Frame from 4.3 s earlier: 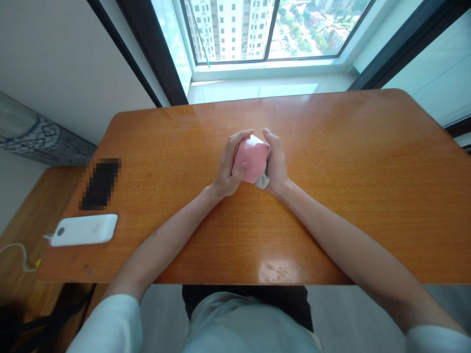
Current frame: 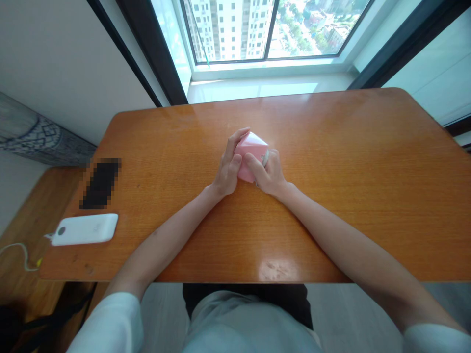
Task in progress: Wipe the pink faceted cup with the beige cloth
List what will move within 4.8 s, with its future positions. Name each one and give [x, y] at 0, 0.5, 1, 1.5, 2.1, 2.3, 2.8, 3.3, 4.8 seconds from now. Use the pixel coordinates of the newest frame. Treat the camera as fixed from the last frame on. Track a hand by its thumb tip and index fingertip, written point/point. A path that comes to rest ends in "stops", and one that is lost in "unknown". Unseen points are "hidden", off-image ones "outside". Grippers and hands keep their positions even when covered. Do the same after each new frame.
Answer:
pink faceted cup: [251, 156] [260, 171] [256, 188] [256, 189] [241, 177] [243, 181] [239, 181] [243, 172] [246, 170]
beige cloth: [266, 159] [276, 187] [275, 206] [271, 212] [266, 175] [268, 180] [267, 189] [272, 172] [273, 169]
left hand: [236, 161]/[246, 131] [262, 209]/[266, 151] [256, 223]/[256, 169] [255, 229]/[255, 161] [247, 208]/[238, 150] [247, 214]/[240, 153] [247, 214]/[241, 151] [246, 214]/[229, 145] [253, 195]/[240, 150]
right hand: [243, 155]/[256, 171] [259, 141]/[251, 152] [271, 154]/[248, 177] [268, 173]/[255, 194] [257, 200]/[249, 187] [250, 194]/[238, 184] [249, 202]/[246, 202] [248, 186]/[242, 171] [251, 181]/[245, 164]

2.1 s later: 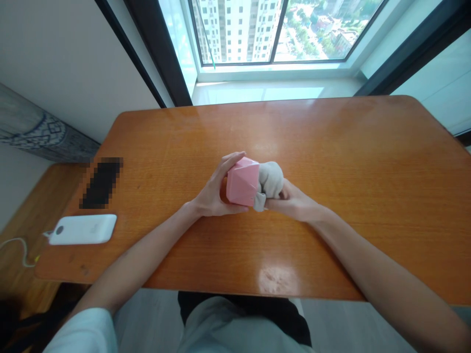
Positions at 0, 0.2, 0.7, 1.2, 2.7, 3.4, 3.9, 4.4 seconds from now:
pink faceted cup: [243, 182] [244, 187] [241, 187] [245, 178] [249, 175] [253, 181] [250, 185] [253, 186]
beige cloth: [269, 181] [270, 187] [270, 195] [275, 178] [277, 176] [280, 176] [278, 183] [279, 182]
left hand: [248, 215]/[241, 155] [248, 221]/[243, 158] [248, 221]/[244, 156] [246, 222]/[232, 149] [255, 202]/[243, 155] [255, 203]/[257, 168] [254, 212]/[249, 153] [258, 217]/[251, 156]
right hand: [259, 207]/[251, 193] [251, 200]/[240, 190] [250, 208]/[247, 208] [250, 193]/[245, 176] [253, 187]/[247, 169] [273, 168]/[258, 175] [269, 182]/[260, 200] [275, 175]/[256, 186]

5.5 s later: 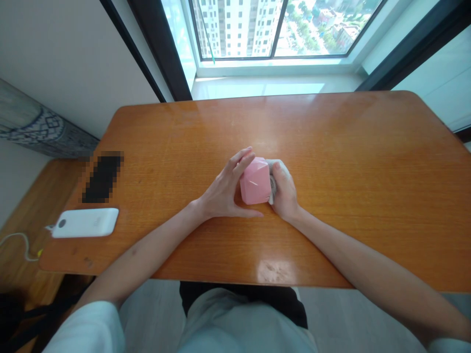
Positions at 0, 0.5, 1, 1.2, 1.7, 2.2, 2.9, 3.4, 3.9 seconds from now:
left hand: [259, 219]/[252, 156] [257, 206]/[251, 159] [255, 217]/[258, 169] [260, 214]/[255, 163] [257, 204]/[252, 162] [256, 203]/[251, 162] [257, 207]/[262, 173] [259, 214]/[252, 157] [261, 211]/[257, 163]
right hand: [276, 161]/[257, 172] [273, 161]/[257, 175] [272, 162]/[259, 179] [267, 165]/[258, 180] [265, 168]/[259, 187] [261, 171]/[256, 187] [269, 163]/[255, 174] [266, 169]/[257, 181] [273, 165]/[252, 175]

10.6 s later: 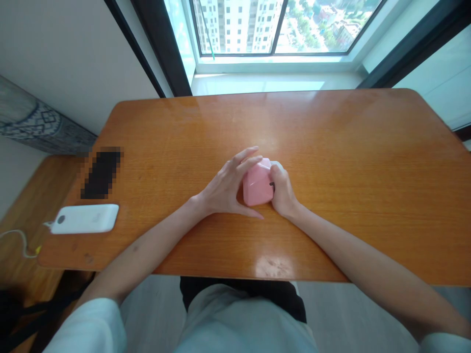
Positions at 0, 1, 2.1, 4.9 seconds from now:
left hand: [260, 216]/[261, 162] [261, 210]/[262, 164] [260, 208]/[256, 157] [258, 258]/[283, 246]
right hand: [272, 163]/[259, 180] [275, 163]/[250, 174] [262, 165]/[253, 182] [259, 168]/[261, 189]

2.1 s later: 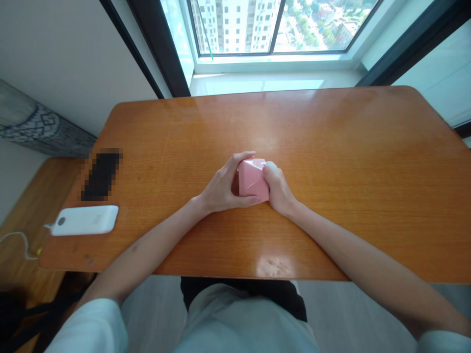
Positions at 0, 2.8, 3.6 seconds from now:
left hand: [259, 208]/[255, 157] [258, 258]/[283, 246] [255, 212]/[259, 174]
right hand: [261, 165]/[252, 181] [258, 168]/[260, 188] [268, 163]/[249, 182]

